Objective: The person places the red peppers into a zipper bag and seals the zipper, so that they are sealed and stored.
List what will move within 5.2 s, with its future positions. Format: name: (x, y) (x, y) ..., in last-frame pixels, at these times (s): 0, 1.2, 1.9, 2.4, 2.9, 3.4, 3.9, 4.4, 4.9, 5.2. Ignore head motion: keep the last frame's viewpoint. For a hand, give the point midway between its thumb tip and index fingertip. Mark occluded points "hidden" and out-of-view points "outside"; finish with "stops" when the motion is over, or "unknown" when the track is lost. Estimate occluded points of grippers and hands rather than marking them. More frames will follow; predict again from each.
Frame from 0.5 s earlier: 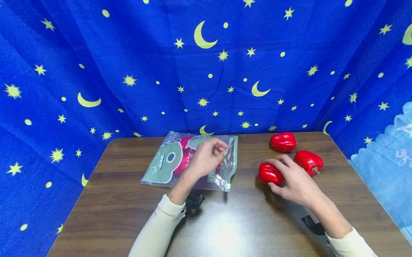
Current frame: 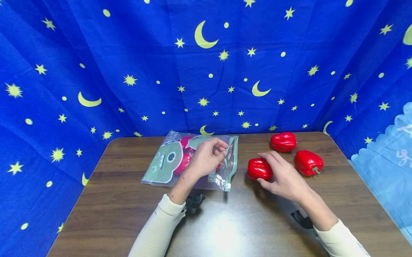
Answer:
red bell pepper: (261, 169) (236, 165) (226, 165) (221, 166) (217, 168) (214, 168) hidden hidden hidden hidden
right hand: (258, 168) (233, 165) (226, 166) (219, 164) (221, 167) (218, 166) (219, 167) (228, 166) (239, 164) (247, 164)

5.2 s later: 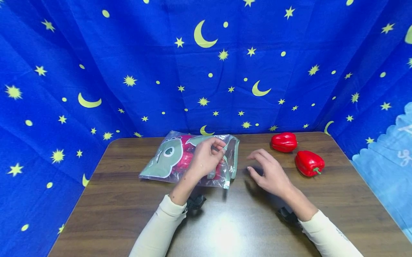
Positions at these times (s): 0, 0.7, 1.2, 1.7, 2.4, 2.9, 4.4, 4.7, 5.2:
red bell pepper: (310, 163) (310, 163) (308, 163) (308, 162) (308, 162) (298, 159) (265, 156) (258, 155) (252, 154)
right hand: (247, 164) (278, 162) (297, 162) (302, 162) (306, 161) (297, 160) (264, 158) (259, 156) (253, 156)

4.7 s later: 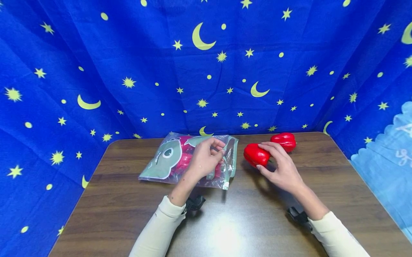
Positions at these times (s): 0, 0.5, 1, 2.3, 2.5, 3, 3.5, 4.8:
red bell pepper: (257, 155) (251, 155) (245, 153) (228, 150) (226, 150) (220, 151) hidden hidden
right hand: (258, 157) (252, 156) (247, 154) (231, 151) (229, 152) (226, 153) (220, 153) (251, 143)

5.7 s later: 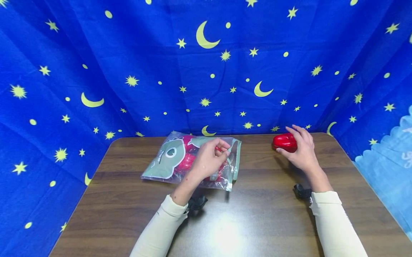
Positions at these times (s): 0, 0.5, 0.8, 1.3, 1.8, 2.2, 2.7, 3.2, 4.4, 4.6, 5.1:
red bell pepper: (285, 143) (285, 142) (283, 142) (273, 144) (260, 148) (248, 153) (243, 154) (237, 154) (226, 154) (223, 153) (221, 151)
right hand: (281, 139) (287, 142) (285, 141) (276, 143) (261, 146) (250, 151) (244, 153) (238, 155) (234, 157) (231, 158) (229, 159)

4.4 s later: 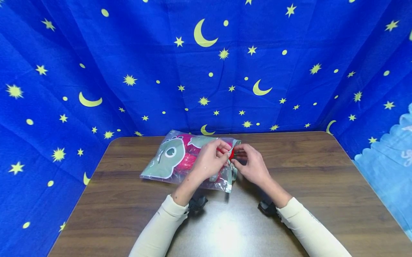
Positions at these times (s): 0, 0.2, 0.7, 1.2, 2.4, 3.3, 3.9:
left hand: (229, 153) (229, 152) (229, 151) (229, 152) (229, 150) (237, 164) (249, 202)
right hand: (232, 156) (230, 157) (228, 158) (230, 157) (232, 186) (238, 182) (238, 179)

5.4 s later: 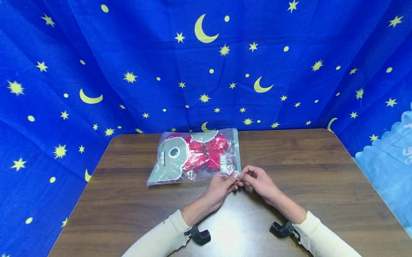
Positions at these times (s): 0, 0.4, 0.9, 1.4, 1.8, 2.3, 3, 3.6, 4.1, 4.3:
clear zipper bag with green cartoon print: (196, 156) (196, 156) (196, 156) (196, 156) (201, 155) (206, 153) (209, 152) stops
left hand: (238, 177) (237, 177) (237, 177) (237, 174) (238, 175) (241, 178) (245, 181) (245, 181) (247, 180) (250, 181)
right hand: (239, 179) (238, 181) (237, 175) (236, 166) (239, 154) (242, 140) (246, 129) stops

